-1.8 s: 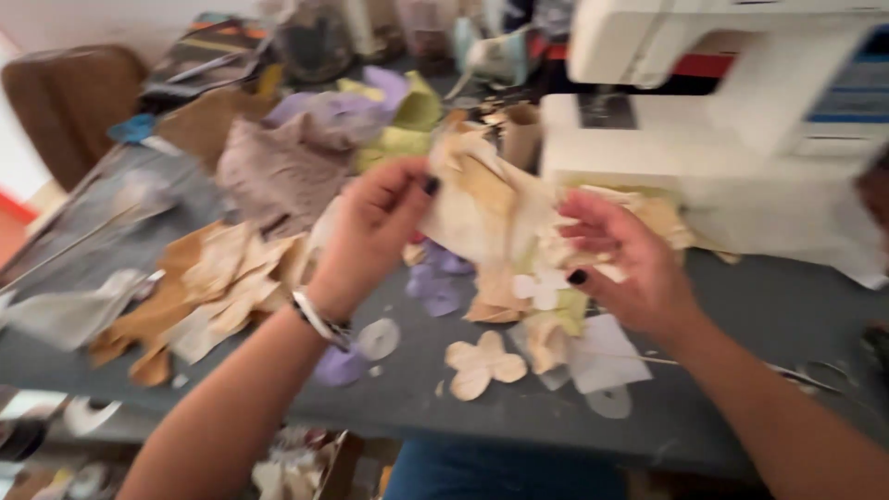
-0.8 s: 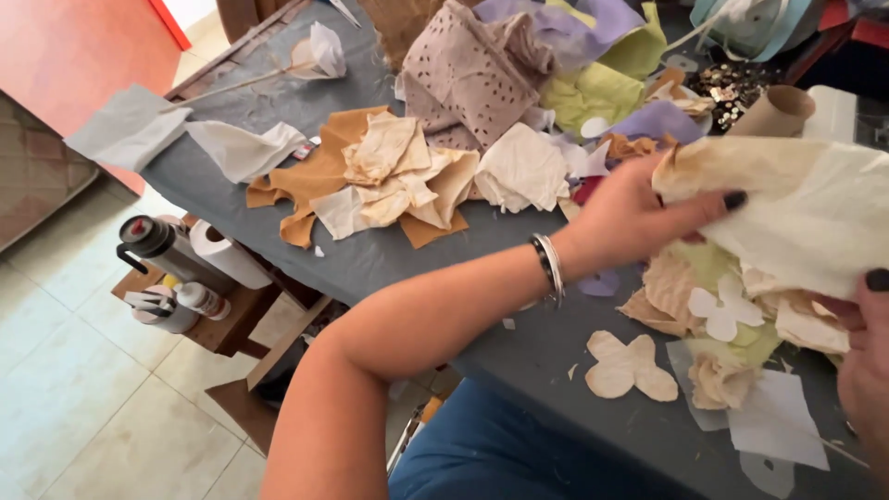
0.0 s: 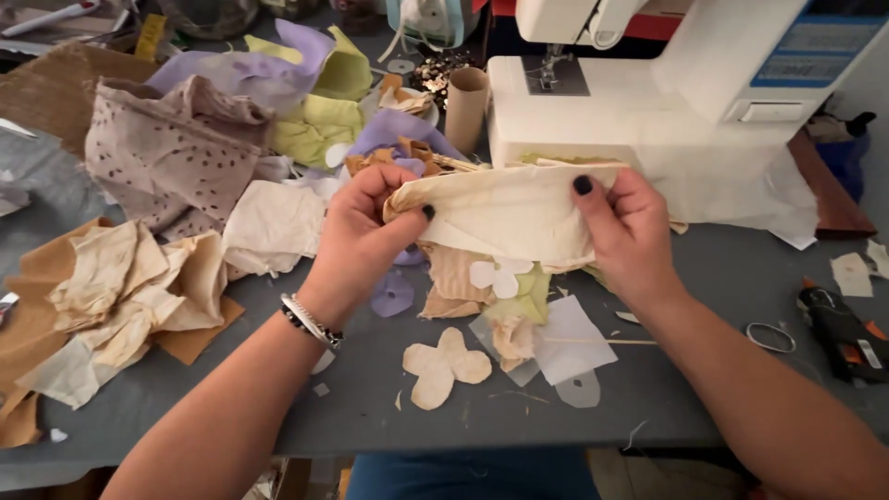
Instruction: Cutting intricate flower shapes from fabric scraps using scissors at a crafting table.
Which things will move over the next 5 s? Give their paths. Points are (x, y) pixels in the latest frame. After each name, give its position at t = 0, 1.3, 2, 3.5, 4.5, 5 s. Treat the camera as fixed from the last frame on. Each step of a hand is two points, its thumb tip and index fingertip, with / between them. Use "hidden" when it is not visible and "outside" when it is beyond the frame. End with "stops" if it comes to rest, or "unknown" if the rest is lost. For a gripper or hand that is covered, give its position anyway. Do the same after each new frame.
tea-stained cream fabric piece: (503, 212) (589, 179) (570, 196) (577, 181) (575, 152) (575, 167)
left hand: (424, 212)/(418, 188) (562, 177)/(578, 156) (538, 172)/(519, 158) (458, 91)/(476, 132) (490, 126)/(494, 126) (453, 144)/(491, 169)
right hand: (591, 187)/(587, 193) (610, 191)/(597, 177) (700, 123)/(689, 122) (730, 105)/(707, 110) (632, 157)/(656, 113) (692, 138)/(677, 154)

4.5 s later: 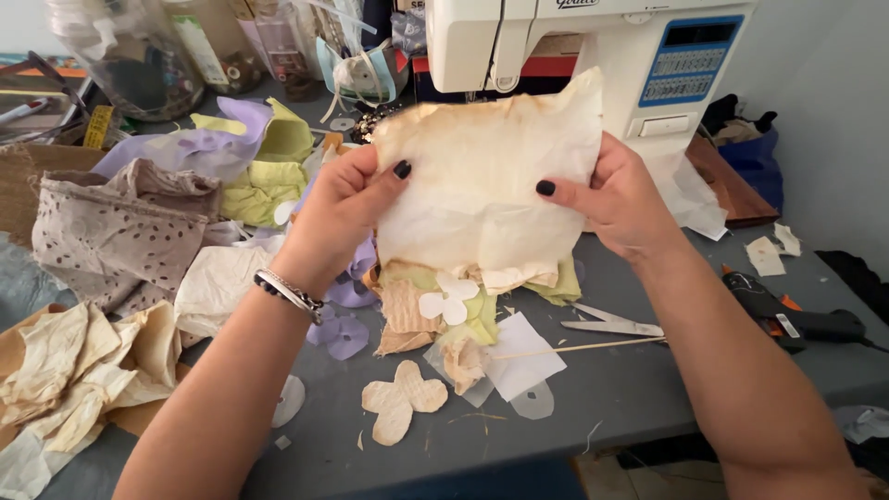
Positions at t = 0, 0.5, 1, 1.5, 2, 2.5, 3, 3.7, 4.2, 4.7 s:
tea-stained cream fabric piece: (483, 183) (487, 197) (468, 191) (498, 172) (521, 211) (495, 155) (497, 170) (508, 161) (480, 169) (491, 158)
left hand: (407, 171)/(411, 171) (373, 191)/(407, 208) (403, 191)/(404, 179) (400, 206)/(431, 119) (477, 215)/(482, 216) (466, 208)/(488, 153) (470, 223)/(488, 157) (477, 233)/(489, 146) (474, 232)/(449, 139) (456, 236)/(476, 187)
right hand: (531, 182)/(544, 143) (585, 159)/(576, 173) (537, 186)/(549, 168) (578, 143)/(578, 129) (564, 179)/(554, 168) (520, 219)/(512, 214) (542, 174)/(541, 164) (615, 126)/(585, 133) (495, 225)/(497, 189) (509, 204)/(513, 169)

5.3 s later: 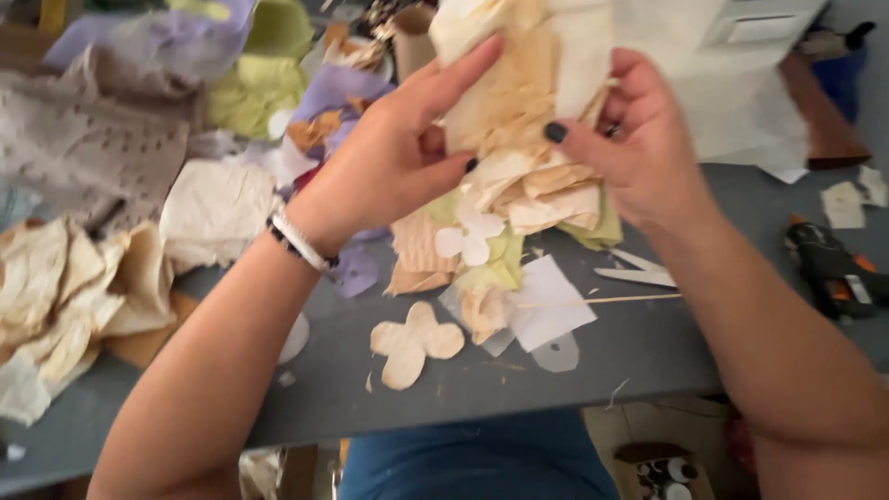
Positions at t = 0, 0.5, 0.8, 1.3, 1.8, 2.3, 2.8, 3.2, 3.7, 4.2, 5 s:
tea-stained cream fabric piece: (525, 69) (504, 106) (377, 107) (324, 127) (356, 100) (390, 102) (400, 123) (432, 141) (447, 136) (442, 137) (463, 99)
beige four-petal flower cutout: (414, 343) (414, 343) (414, 343) (407, 346) (409, 234) (403, 202) (398, 204) (414, 210) (426, 203) (426, 206) (450, 151)
left hand: (465, 156)/(498, 39) (438, 149)/(481, 69) (328, 180)/(343, 69) (322, 182)/(313, 93) (350, 210)/(366, 112) (391, 212)/(388, 118) (378, 203)/(378, 113) (392, 202)/(382, 118) (410, 218)/(417, 172) (403, 213)/(409, 163) (423, 165)/(428, 104)
right hand: (554, 131)/(585, 64) (539, 157)/(566, 81) (496, 219)/(490, 209) (422, 344)/(393, 314) (412, 238)/(413, 207) (420, 198)/(433, 195) (481, 137)/(492, 69) (437, 189)/(440, 141) (439, 180)/(434, 142) (441, 200)/(440, 144) (787, 335)/(752, 290)

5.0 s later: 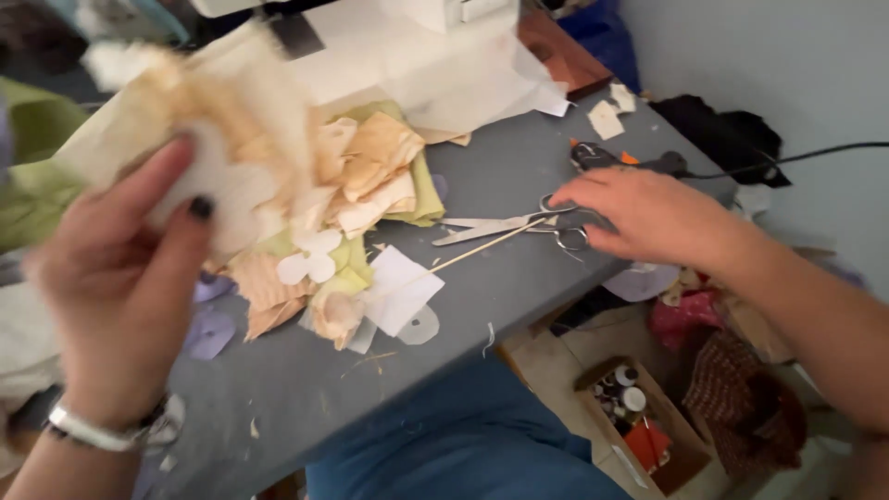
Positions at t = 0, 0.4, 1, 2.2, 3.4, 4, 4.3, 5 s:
tea-stained cream fabric piece: (208, 139) (276, 71) (255, 95) (152, 73) (198, 101) (243, 116) (226, 118) (225, 138)
beige four-petal flower cutout: (219, 187) (283, 133) (272, 140) (202, 151) (194, 163) (234, 173) (220, 177) (230, 179)
large silver scissors: (521, 224) (532, 224) (578, 146) (274, 278) (337, 254) (322, 276) (344, 260) (367, 248)
left hand: (201, 208)/(171, 154) (258, 156)/(236, 85) (273, 176)/(233, 91) (238, 192)/(107, 88) (244, 201)/(130, 76) (278, 216)/(180, 107) (271, 220)/(173, 95) (262, 228)/(179, 98)
right hand: (590, 232)/(556, 207) (588, 225)/(541, 219) (632, 200)/(641, 125) (287, 395)/(323, 315) (346, 353)/(385, 299) (345, 387)/(369, 295) (360, 355)/(395, 292) (373, 335)/(417, 288)

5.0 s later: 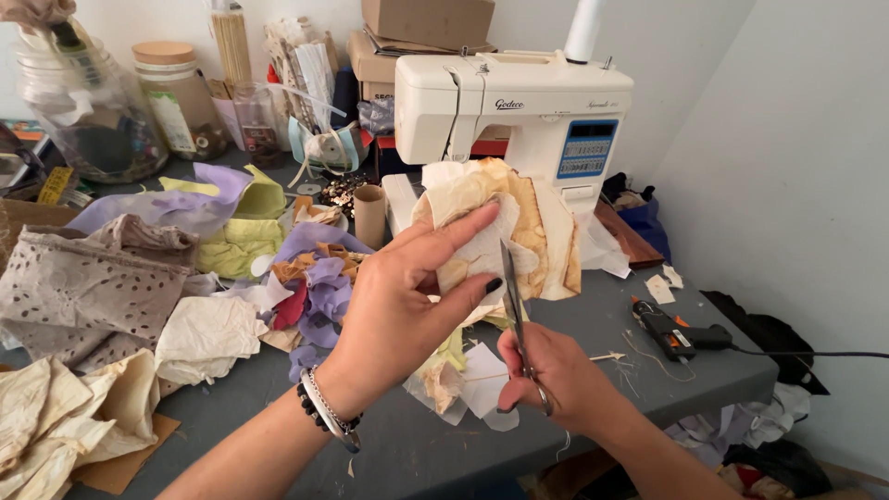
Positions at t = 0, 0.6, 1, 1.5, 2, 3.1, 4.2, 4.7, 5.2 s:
tea-stained cream fabric piece: (497, 229) (514, 250) (476, 313) (486, 328) (468, 359) (332, 446) (367, 463) (378, 479) (389, 471)
beige four-petal flower cutout: (489, 250) (505, 291) (495, 367) (491, 375) (466, 412) outside (448, 499) outside (477, 496)
large silver scissors: (517, 319) (535, 357) (547, 394) (546, 403) (589, 352) (508, 378) outside outside (509, 495)
left hand: (487, 282)/(490, 207) (494, 347)/(479, 254) (516, 494)/(435, 354) (502, 490)/(437, 362) (459, 434)/(435, 394) outside/(368, 468) (409, 488)/(369, 440) outside/(405, 460) (436, 488)/(402, 442)
right hand: (493, 392)/(521, 370) (558, 455)/(509, 412) outside/(517, 465) outside/(515, 482) (518, 397)/(523, 339) (441, 480)/(434, 392) outside outside outside

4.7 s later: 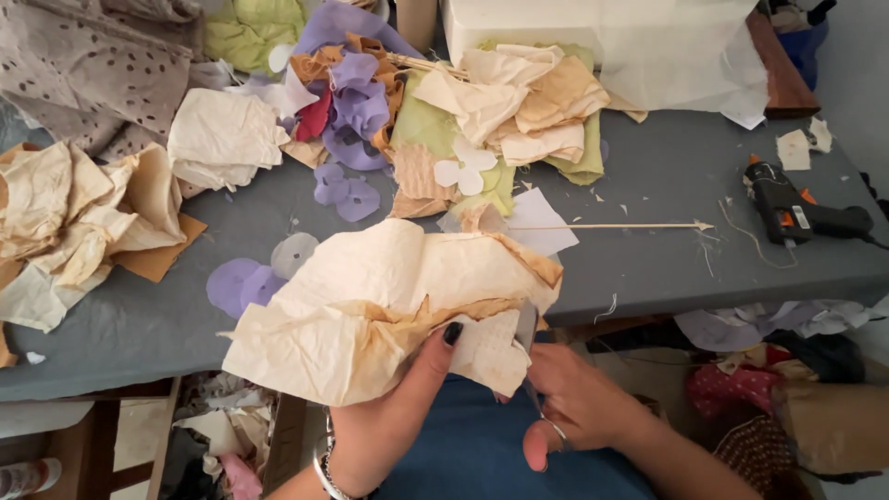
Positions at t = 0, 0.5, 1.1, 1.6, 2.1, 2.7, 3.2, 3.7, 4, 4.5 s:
tea-stained cream fabric piece: (393, 306) (405, 301) (409, 301) (436, 285) (431, 284) (416, 267) (411, 245) (453, 232) (486, 226) (504, 227)
beige four-petal flower cutout: (488, 349) (498, 342) (502, 338) (499, 334) (491, 341) (476, 336) (462, 341) (451, 339) (460, 339) (463, 351)
large silver scissors: (528, 358) (534, 345) (537, 342) (539, 333) (539, 348) (550, 357) (557, 367) (554, 370) stops
left hand: (446, 339)/(425, 292) (453, 327)/(423, 275) (457, 327)/(427, 275) (453, 310)/(403, 244) (447, 313)/(412, 249) (448, 308)/(432, 246) (454, 303)/(456, 252) (455, 300)/(477, 269) (463, 303)/(479, 274) (469, 312)/(495, 278)
right hand: (543, 450)/(507, 397) (544, 439)/(502, 406) (535, 433)/(500, 397) (523, 419)/(506, 395) (531, 428)/(537, 393) (544, 434)/(555, 397) (561, 442)/(571, 405) (567, 452)/(582, 409) (571, 454)/(585, 409) (576, 464)/(584, 416)

